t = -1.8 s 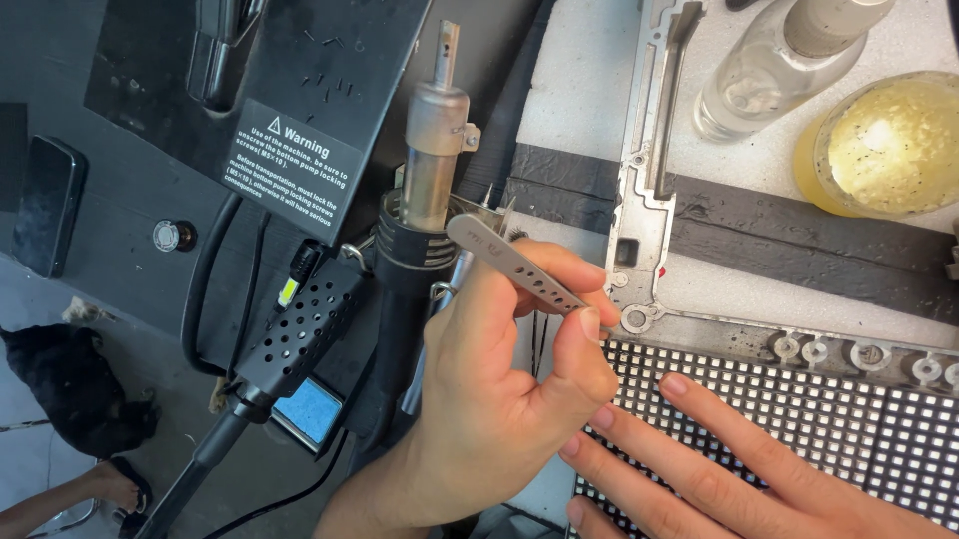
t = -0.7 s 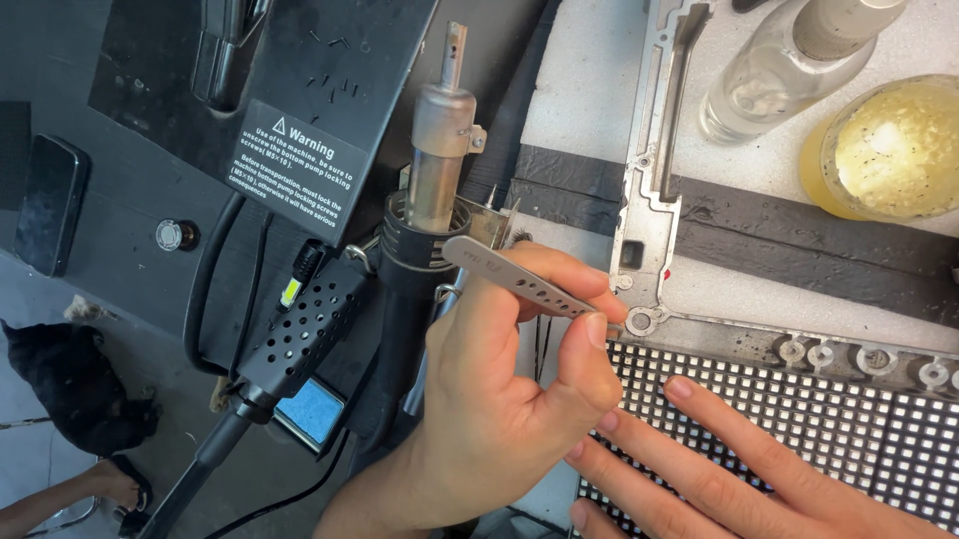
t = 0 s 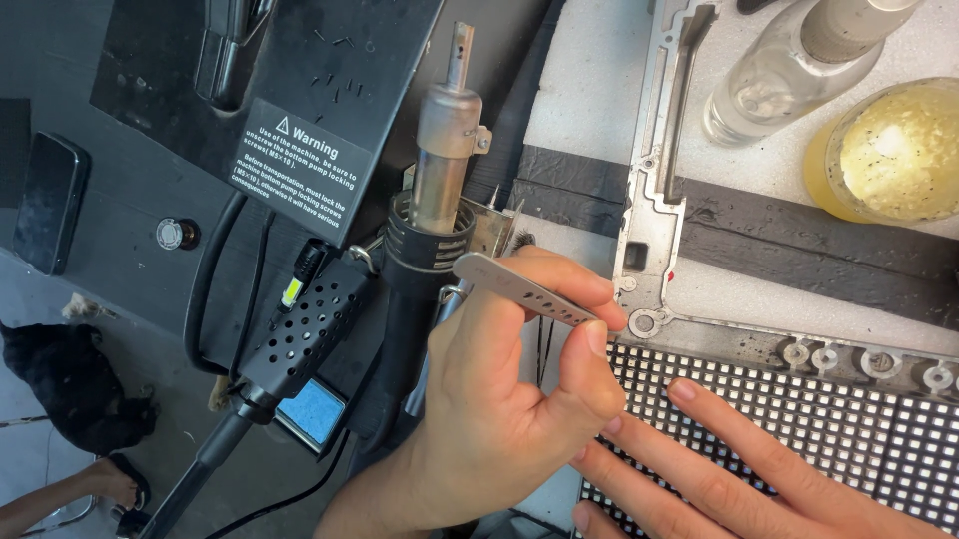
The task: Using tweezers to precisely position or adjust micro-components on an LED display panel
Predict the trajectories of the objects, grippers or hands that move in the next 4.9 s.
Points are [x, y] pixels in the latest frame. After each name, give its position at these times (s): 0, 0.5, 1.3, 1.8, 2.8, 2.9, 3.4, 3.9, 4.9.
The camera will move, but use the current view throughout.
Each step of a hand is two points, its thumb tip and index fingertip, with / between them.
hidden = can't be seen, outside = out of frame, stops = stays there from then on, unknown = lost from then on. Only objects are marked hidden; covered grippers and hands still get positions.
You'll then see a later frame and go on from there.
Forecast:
metal tweezers: [532, 295] [523, 292] [529, 305] [534, 312] [525, 295] [523, 293] [523, 293] [521, 300] [507, 335]
left hand: [588, 330]/[596, 295] [586, 329]/[590, 302] [589, 331]/[593, 303] [596, 332]/[597, 311] [590, 327]/[593, 303] [588, 328]/[594, 299] [590, 322]/[590, 296] [590, 323]/[592, 298] [595, 332]/[579, 329]

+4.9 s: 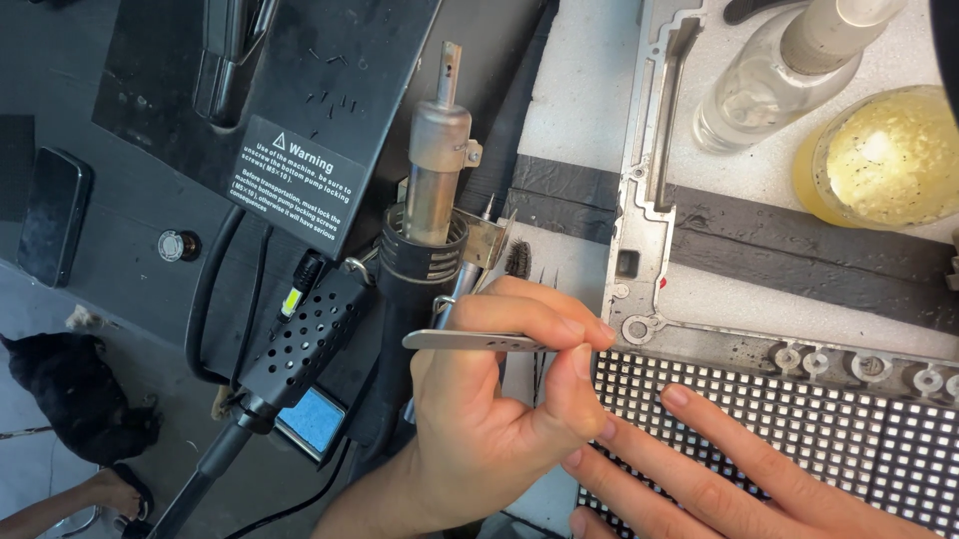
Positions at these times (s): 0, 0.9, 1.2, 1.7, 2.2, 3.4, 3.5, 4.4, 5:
metal tweezers: [494, 343] [499, 358] [492, 360] [485, 353] [493, 370] [493, 384] [491, 385] [488, 396] [494, 394]
left hand: [581, 339]/[565, 336] [584, 352]/[569, 345] [579, 356]/[562, 344] [575, 352]/[556, 344] [578, 360]/[566, 351] [574, 401]/[574, 391] [573, 405]/[573, 394] [569, 417]/[568, 406] [570, 404]/[573, 392]
right hand: outside/[569, 481] outside/[570, 489] outside/[570, 481] outside/[569, 483] outside/[573, 490] outside/[559, 516] outside/[559, 517] outside/[568, 536] outside/[562, 499]

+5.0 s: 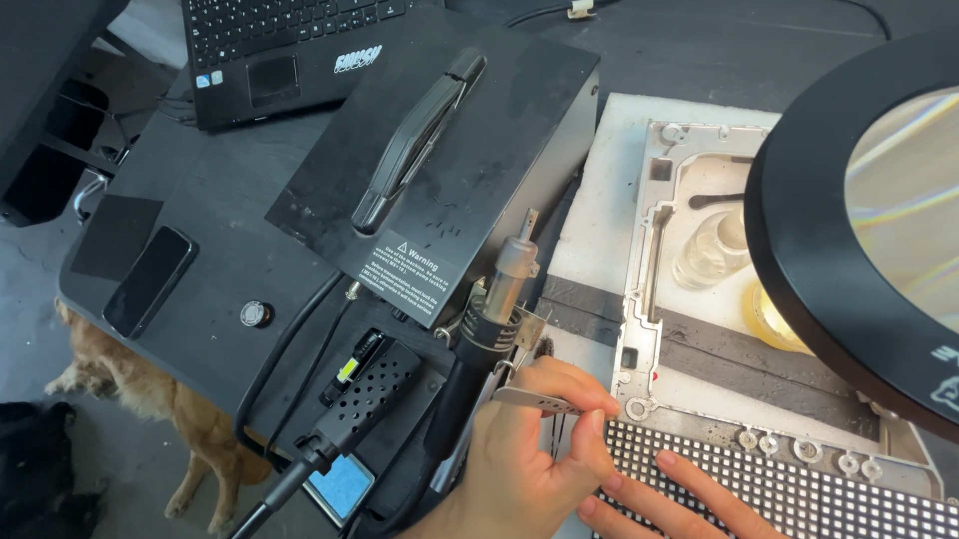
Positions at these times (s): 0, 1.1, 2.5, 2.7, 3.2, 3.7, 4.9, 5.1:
metal tweezers: [542, 403] [530, 388] stops
left hand: [590, 413]/[593, 400] [582, 392]/[575, 384] stops
right hand: outside/[580, 494] outside/[574, 516] stops

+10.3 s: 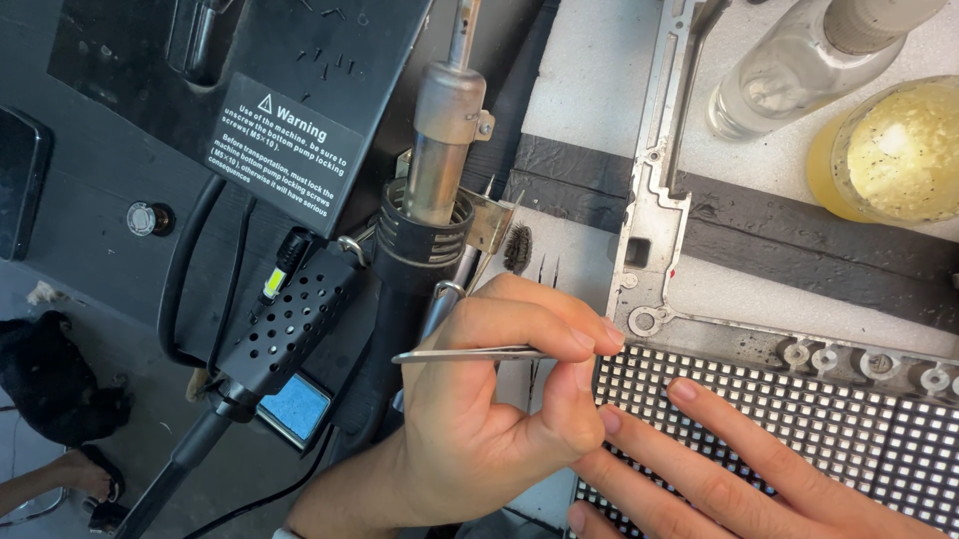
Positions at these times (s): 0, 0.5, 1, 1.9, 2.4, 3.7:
metal tweezers: [484, 353] [480, 354] [484, 344] [436, 411] outside [500, 410]
left hand: [583, 354]/[575, 342] [582, 357]/[574, 340] [585, 355]/[569, 343] [584, 439]/[543, 430] outside [599, 369]/[595, 384]
right hand: outside/[567, 487] outside/[568, 484] outside/[569, 485] [662, 528]/[643, 490] outside [682, 518]/[687, 532]

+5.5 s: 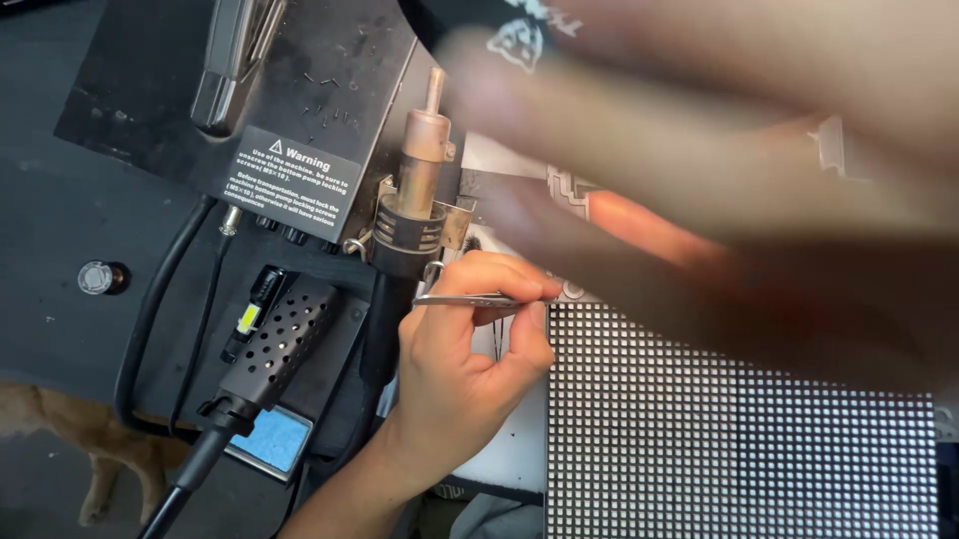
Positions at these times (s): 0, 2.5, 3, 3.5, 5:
metal tweezers: [479, 301] [485, 304] [491, 300] [492, 302] [492, 355]
left hand: [531, 304]/[533, 289] [538, 314]/[529, 293] [548, 305]/[539, 288] [546, 307]/[543, 287] [546, 340]/[469, 279]

